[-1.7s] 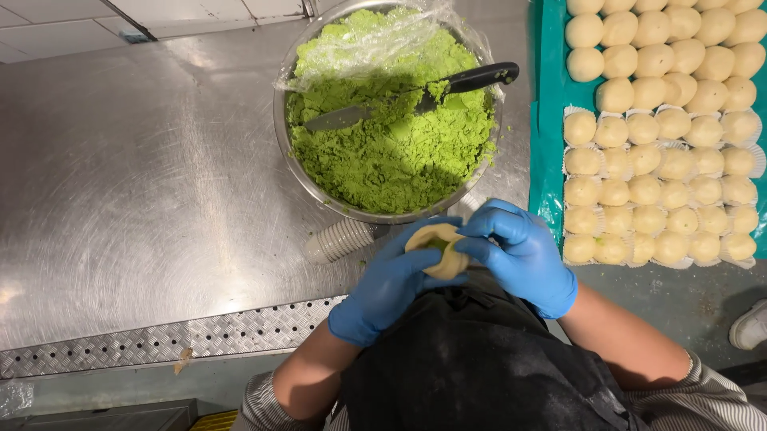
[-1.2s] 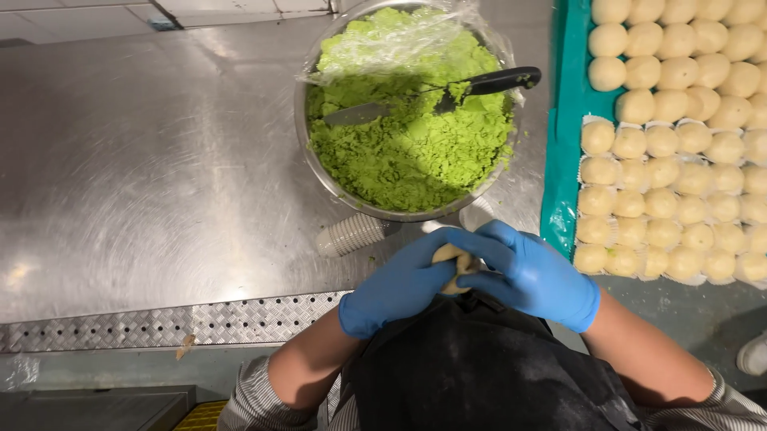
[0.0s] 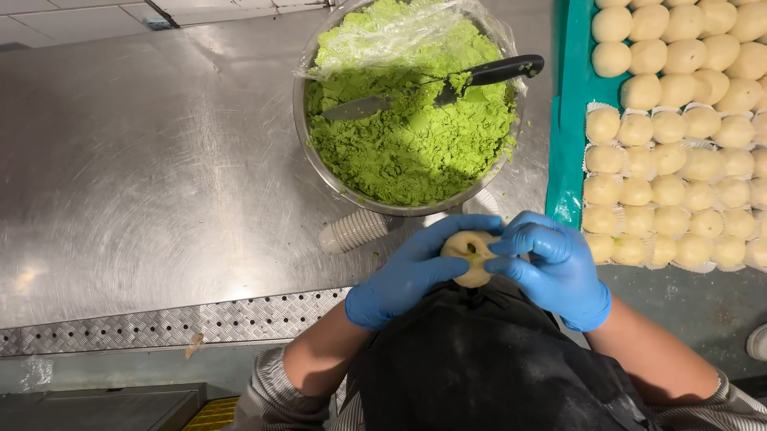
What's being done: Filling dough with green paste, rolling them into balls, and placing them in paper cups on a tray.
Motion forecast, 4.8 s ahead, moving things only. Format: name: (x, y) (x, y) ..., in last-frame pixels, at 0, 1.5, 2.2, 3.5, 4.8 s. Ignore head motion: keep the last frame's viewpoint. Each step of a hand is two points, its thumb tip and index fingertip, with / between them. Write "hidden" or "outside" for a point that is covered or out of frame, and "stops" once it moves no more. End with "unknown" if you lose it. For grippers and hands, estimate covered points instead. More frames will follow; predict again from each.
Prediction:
pale dough ball with green filling: (471, 257) (461, 245) (464, 265) (507, 216) (546, 204)
left hand: (463, 269)/(492, 228) (414, 188)/(496, 188) (401, 202)/(496, 184) (448, 210)/(457, 179) (427, 227)/(443, 215)
right hand: (490, 266)/(502, 255) (467, 249)/(470, 226) (468, 265)/(481, 256) (508, 208)/(512, 208) (472, 241)/(476, 235)

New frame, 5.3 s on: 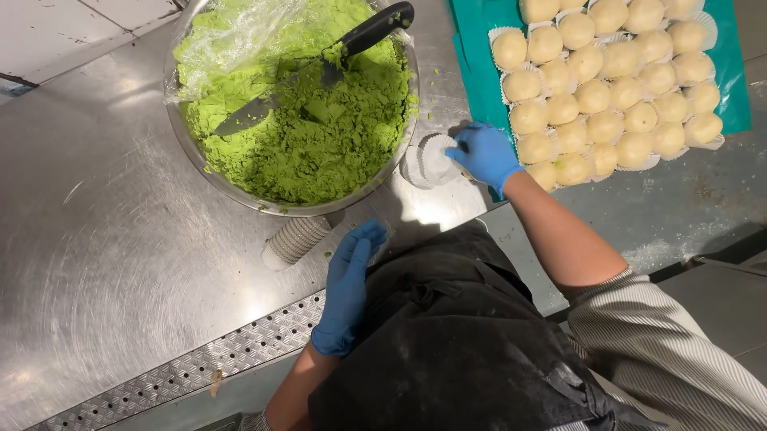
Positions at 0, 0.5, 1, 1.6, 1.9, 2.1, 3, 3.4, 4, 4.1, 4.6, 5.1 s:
pale dough ball with green filling: (475, 160) (475, 160) (482, 146) (565, 173) (571, 151) (578, 133) (527, 5) (546, 8) stops
pale dough piece: (539, 8) (539, 8) (539, 8) (539, 8) (539, 8) (539, 8) (539, 8) (545, 62) (556, 162) (591, 170) (613, 178) (623, 167)
white paper cup: (439, 158) (388, 226) (364, 232) (527, 146) (546, 159) (551, 134) (523, 5) (547, 8) stops
left hand: (362, 243)/(375, 225) (379, 222)/(379, 200) (345, 222)/(353, 208) (496, 166)/(516, 150) (520, 166)/(541, 153) (508, 152)/(535, 132) (471, 210)/(468, 188) (477, 206)/(477, 186) (538, 140)/(563, 115) (571, 141)/(581, 123) (605, 132)/(606, 110) (639, 170)/(629, 109)
right hand: (451, 150)/(459, 141) (425, 221)/(421, 211) (481, 135)/(479, 121) (541, 167)/(531, 149) (569, 150)/(563, 124) (571, 169)/(568, 128) (523, 24)/(513, 5) (540, 30)/(550, 4) (599, 181)/(625, 132) (614, 197)/(640, 143) (676, 170)/(657, 121) (677, 162)/(674, 108)

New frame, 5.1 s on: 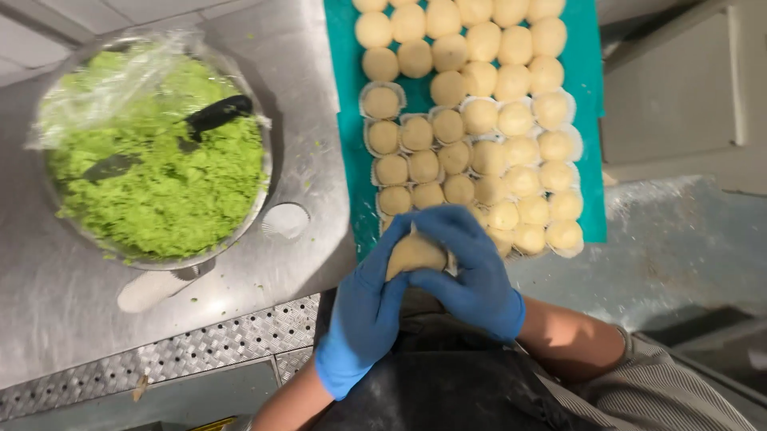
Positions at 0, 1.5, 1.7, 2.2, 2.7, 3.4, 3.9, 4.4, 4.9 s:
pale dough piece: (416, 255) (425, 286) (421, 291) (424, 297) (425, 289) (428, 299) (423, 301) (421, 293) (415, 298)
left hand: (397, 268)/(393, 212) (400, 304)/(395, 264) (389, 297)/(395, 277) (410, 316)/(394, 277) (407, 306)/(402, 275) (400, 302)/(405, 288) (408, 301)/(408, 291) (411, 288)/(410, 287) (410, 292)/(406, 293)
right hand: (424, 266)/(425, 217) (424, 291)/(423, 270) (430, 321)/(430, 262) (425, 303)/(432, 282) (427, 297)/(438, 280) (430, 321)/(433, 274) (428, 312)/(426, 285) (432, 298)/(429, 275) (429, 293)/(429, 280)

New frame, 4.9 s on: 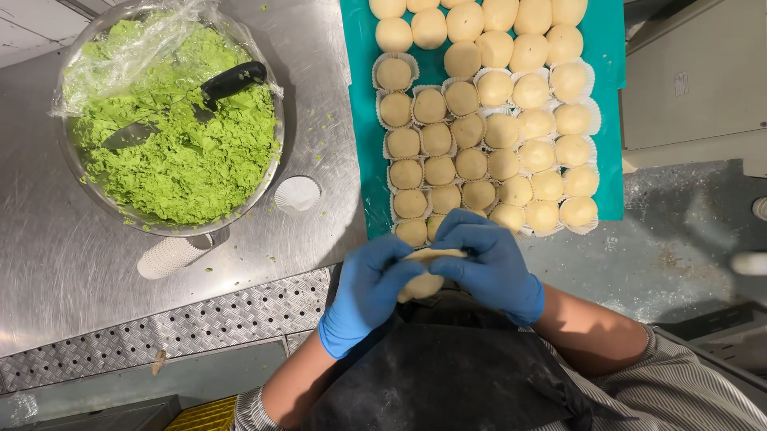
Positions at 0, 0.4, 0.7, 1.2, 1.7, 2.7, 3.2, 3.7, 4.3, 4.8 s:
pale dough piece: (424, 272) (426, 266) (409, 277) (338, 279) (188, 251) (174, 262) (193, 256) (180, 265) (152, 268) (154, 269)
black-handled knife: (186, 109) (186, 109) (186, 109) (186, 109) (186, 109) (163, 140) (144, 167) (129, 92) (131, 122) (131, 122)
left hand: (419, 264)/(415, 266) (424, 273)/(417, 266) (392, 260)/(387, 259) (311, 294)/(342, 196) (157, 258)/(194, 237) (133, 266)/(171, 244) (141, 263)/(188, 238) (130, 277)/(176, 249) (125, 274)/(155, 250) (132, 273)/(158, 251)
right hand: (438, 266)/(438, 254) (429, 279)/(433, 247) (418, 289)/(423, 270) (356, 280)/(358, 268) (232, 112)/(218, 68) unknown

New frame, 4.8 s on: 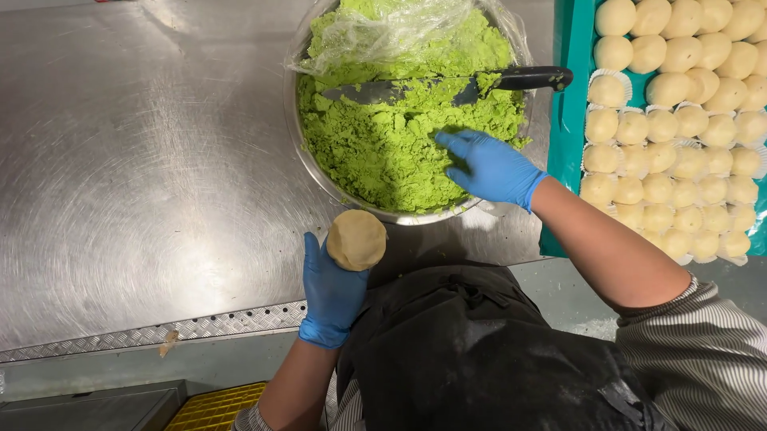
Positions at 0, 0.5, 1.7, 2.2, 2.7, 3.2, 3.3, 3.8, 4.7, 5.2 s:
pale dough piece: (356, 239) (358, 237) (390, 208) (427, 217) (425, 215) (432, 216) (437, 216) (437, 226) (461, 234) (516, 223)
portion of green paste: hidden hidden (485, 166) (428, 213) (426, 216) (437, 219) (441, 217) (437, 226) (458, 236) (516, 223)
left hand: (340, 239)/(356, 221) (332, 236)/(355, 218) (349, 203)/(380, 181) (397, 206)/(432, 179) (397, 206)/(430, 182) (406, 206)/(435, 182) (410, 208)/(435, 182) (433, 226)/(438, 196) (463, 245)/(463, 207) (520, 228)/(515, 195)
right hand: (444, 178)/(433, 139) (453, 190)/(436, 160) (481, 183)/(469, 152) (454, 233)/(429, 195) (445, 255)/(430, 209) (484, 241)/(467, 211) (489, 244)/(476, 219) (489, 243)/(480, 223) (501, 234)/(506, 224) (555, 232)/(560, 218)

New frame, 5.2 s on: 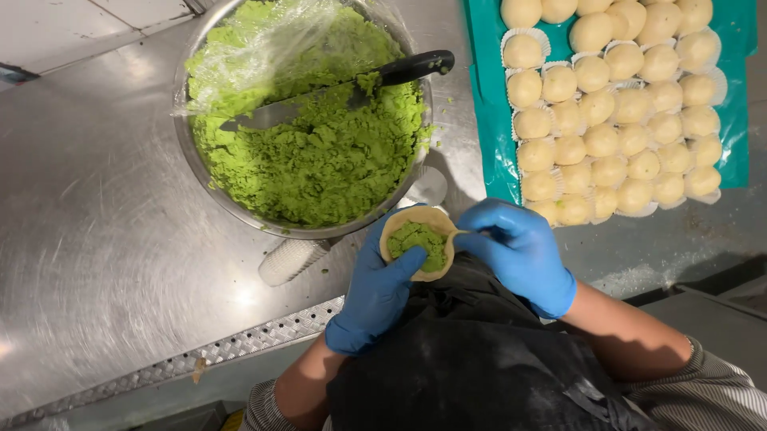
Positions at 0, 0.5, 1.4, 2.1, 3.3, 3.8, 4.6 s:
pale dough piece: (418, 243) (476, 254) (524, 246) (547, 265) (532, 245) (546, 255) (529, 230)
portion of green paste: (417, 244) (478, 252) (526, 245) (552, 267) (533, 250) (533, 245) (533, 237)
left hand: (417, 251)/(416, 212) (495, 267)/(487, 220) (539, 244)/(541, 210) (562, 254)/(552, 206) (548, 242)/(547, 206) (546, 252)/(558, 234) (529, 232)/(527, 191)
right hand: (462, 245)/(463, 230) (503, 237)/(509, 226) (545, 232)/(553, 216) (561, 263)/(547, 231) (550, 239)/(555, 216) (563, 275)/(552, 233) (558, 255)/(564, 240)

